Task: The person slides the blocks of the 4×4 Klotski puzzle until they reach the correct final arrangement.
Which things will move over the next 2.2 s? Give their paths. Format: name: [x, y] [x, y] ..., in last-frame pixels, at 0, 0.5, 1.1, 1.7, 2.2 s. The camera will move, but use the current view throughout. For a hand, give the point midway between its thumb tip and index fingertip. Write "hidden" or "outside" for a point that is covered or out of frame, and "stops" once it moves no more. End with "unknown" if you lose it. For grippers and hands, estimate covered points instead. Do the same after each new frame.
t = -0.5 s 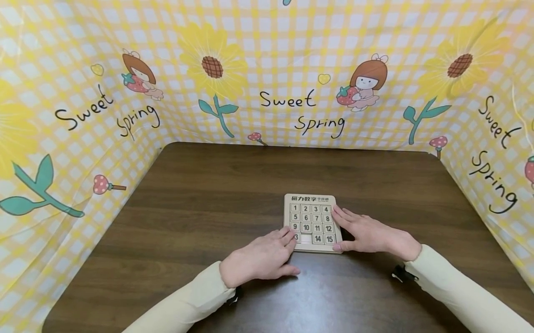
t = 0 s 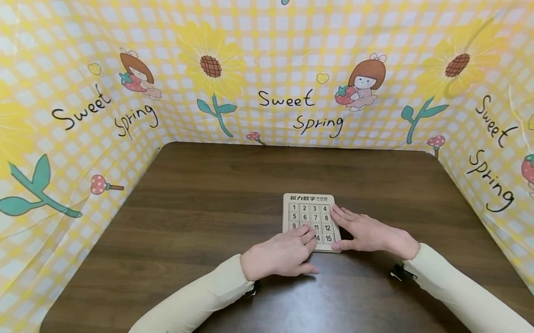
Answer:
number 14 puzzle tile: [317, 238] [315, 238] [305, 237] hidden hidden
left hand: [308, 252] [306, 252] [296, 251] [312, 252] unknown

